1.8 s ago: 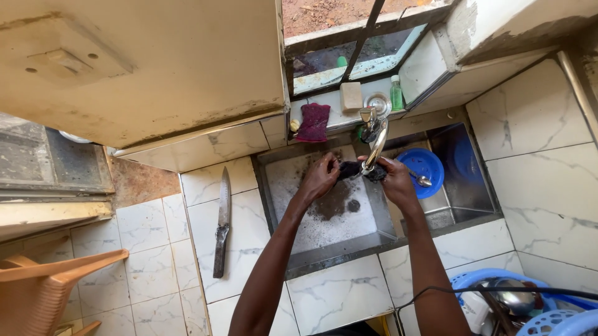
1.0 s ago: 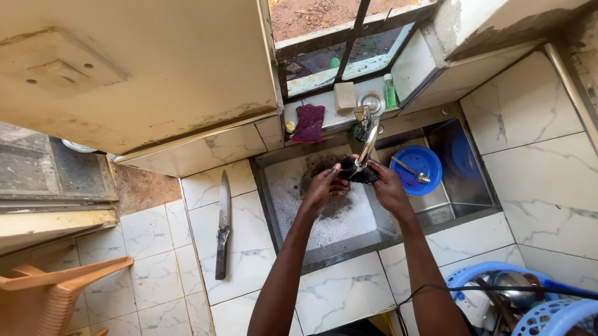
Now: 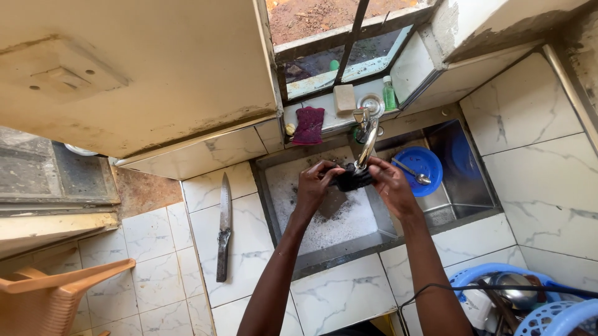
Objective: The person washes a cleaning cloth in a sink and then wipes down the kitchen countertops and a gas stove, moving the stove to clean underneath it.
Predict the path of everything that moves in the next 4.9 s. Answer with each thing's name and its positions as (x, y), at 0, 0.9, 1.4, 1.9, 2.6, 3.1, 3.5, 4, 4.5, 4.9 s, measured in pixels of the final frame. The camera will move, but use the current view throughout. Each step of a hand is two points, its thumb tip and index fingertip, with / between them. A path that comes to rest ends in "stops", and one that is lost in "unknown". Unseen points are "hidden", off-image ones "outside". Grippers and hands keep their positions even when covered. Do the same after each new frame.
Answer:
black cleaning cloth: (354, 178) (362, 187) (372, 190) (339, 181) (333, 187) (343, 194) (330, 213) (329, 222) (340, 224) (334, 228)
left hand: (342, 167)/(340, 167) (351, 188)/(357, 181) (361, 179)/(354, 165) (345, 211)/(351, 196) (337, 161)/(337, 165) (350, 162)/(351, 175) (317, 188)/(327, 200) (344, 140)/(340, 134) (369, 109)/(366, 111) (365, 108)/(359, 109)
right hand: (369, 172)/(362, 159) (368, 188)/(367, 182) (389, 208)/(383, 194) (338, 168)/(331, 174) (333, 178)/(325, 185) (341, 198)/(338, 200) (323, 218)/(327, 224) (325, 243)/(329, 243) (332, 245)/(340, 248) (328, 248)/(336, 245)

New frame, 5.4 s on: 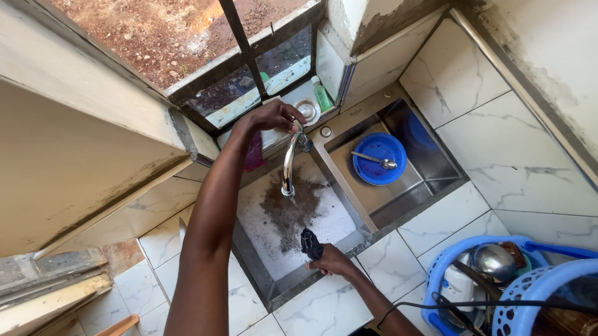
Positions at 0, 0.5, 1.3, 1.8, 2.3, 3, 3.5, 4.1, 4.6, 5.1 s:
black cleaning cloth: (311, 245) (312, 249) (318, 251) (316, 259) (316, 258) outside outside outside outside outside
left hand: (300, 127)/(305, 122) (300, 120)/(303, 121) (306, 120)/(298, 116) (288, 128)/(287, 119) (301, 252)/(304, 243) outside outside outside outside outside
right hand: (305, 267)/(314, 261) (307, 272)/(314, 266) (310, 274)/(320, 267) (310, 290)/(317, 279) (310, 281)/(313, 277) outside outside outside outside unknown

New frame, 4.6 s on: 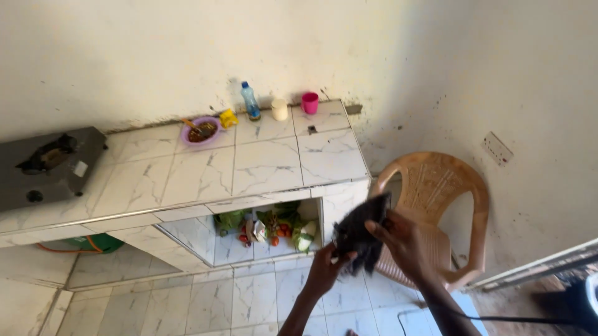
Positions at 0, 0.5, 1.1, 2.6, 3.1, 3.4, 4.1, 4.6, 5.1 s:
black cleaning cloth: (361, 233) (344, 126) (324, 149) (330, 113) (332, 109) (318, 147) (326, 155) (300, 157) (297, 127)
pink plastic mug: (309, 103) (309, 103) (309, 103) (278, 116) (282, 117) (313, 92) (322, 102) stops
left hand: (354, 255)/(353, 252) (331, 136)/(331, 146) (323, 175)/(327, 171) (271, 125)/(273, 130) (273, 127)/(275, 133) (306, 98)/(307, 104) (312, 119)/(312, 118) (274, 122)/(266, 116) (281, 106)/(270, 90)
right hand: (369, 230)/(366, 226) (352, 82)/(353, 85) (331, 152)/(332, 153) (313, 110)/(323, 100) (323, 116)/(320, 108) (310, 154)/(300, 146) (318, 165)/(312, 152) (288, 163)/(294, 147) (283, 122)/(298, 113)

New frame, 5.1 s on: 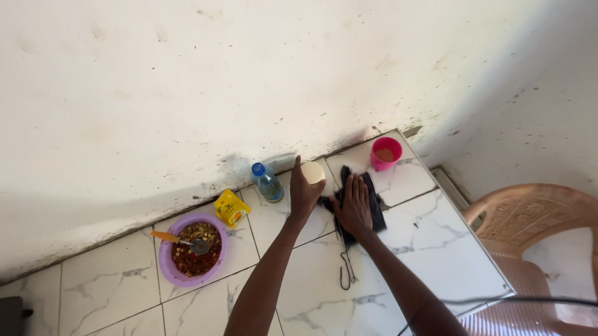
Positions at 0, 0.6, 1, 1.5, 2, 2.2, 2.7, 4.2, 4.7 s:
black cleaning cloth: (357, 207) (339, 191) (334, 186) stops
cream lidded jar: (312, 175) (337, 180) (340, 185) (345, 204) (345, 194) (346, 203) (350, 193) (337, 210) (337, 230)
left hand: (325, 181)/(298, 154) (346, 190)/(328, 153) (338, 203)/(312, 174) (341, 222)/(316, 197) (331, 234)/(323, 215) (337, 236)/(332, 219) (342, 234)/(338, 219) (341, 209)/(325, 219) (334, 226)/(327, 241)
right hand: (329, 199)/(349, 177) (340, 213)/(358, 188) (334, 200)/(349, 169) (350, 215)/(339, 186) (347, 210)/(338, 186) (343, 208)/(338, 187) (348, 215)/(342, 186) (357, 217)/(355, 198) (365, 221)/(364, 211)

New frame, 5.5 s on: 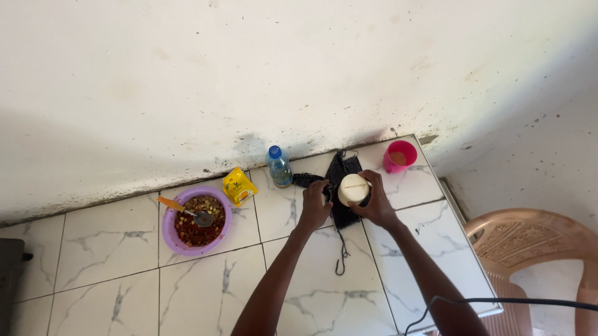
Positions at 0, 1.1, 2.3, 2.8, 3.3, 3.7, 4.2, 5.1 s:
black cleaning cloth: (342, 187) (345, 189) (345, 200) (379, 226) (383, 224) (386, 226) (385, 223) (342, 221)
cream lidded jar: (354, 190) (410, 194) (413, 190) stops
left hand: (331, 197)/(328, 178) (340, 204)/(329, 180) (341, 225)/(333, 201) (392, 213)/(390, 199) (420, 197)/(424, 181) (418, 199)/(421, 183) (412, 195)/(421, 181) (317, 245)/(320, 236)
right hand: (347, 201)/(358, 170) (427, 191)/(405, 194) (349, 219)/(351, 205) (413, 226)/(419, 223) (425, 208)/(429, 206) (433, 207)/(435, 203) (425, 202)/(428, 201) (335, 213)/(334, 199)

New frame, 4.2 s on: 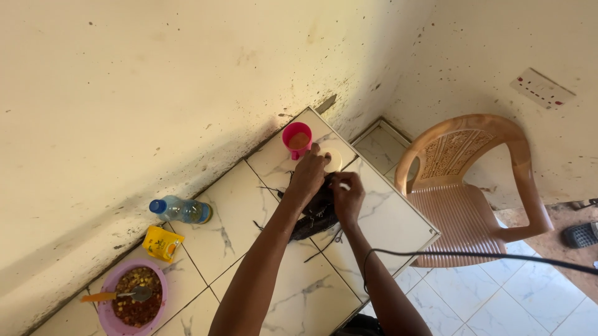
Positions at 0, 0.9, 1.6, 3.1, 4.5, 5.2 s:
black cleaning cloth: (316, 210) (278, 226) (338, 225) (350, 231) (380, 278) outside
left hand: (326, 173)/(329, 156) (247, 273)/(250, 261) outside/(261, 325) unknown
right hand: (334, 178)/(335, 176) (262, 226)/(256, 212) (327, 220)/(325, 202) (335, 228)/(329, 214) (363, 269)/(361, 252) outside

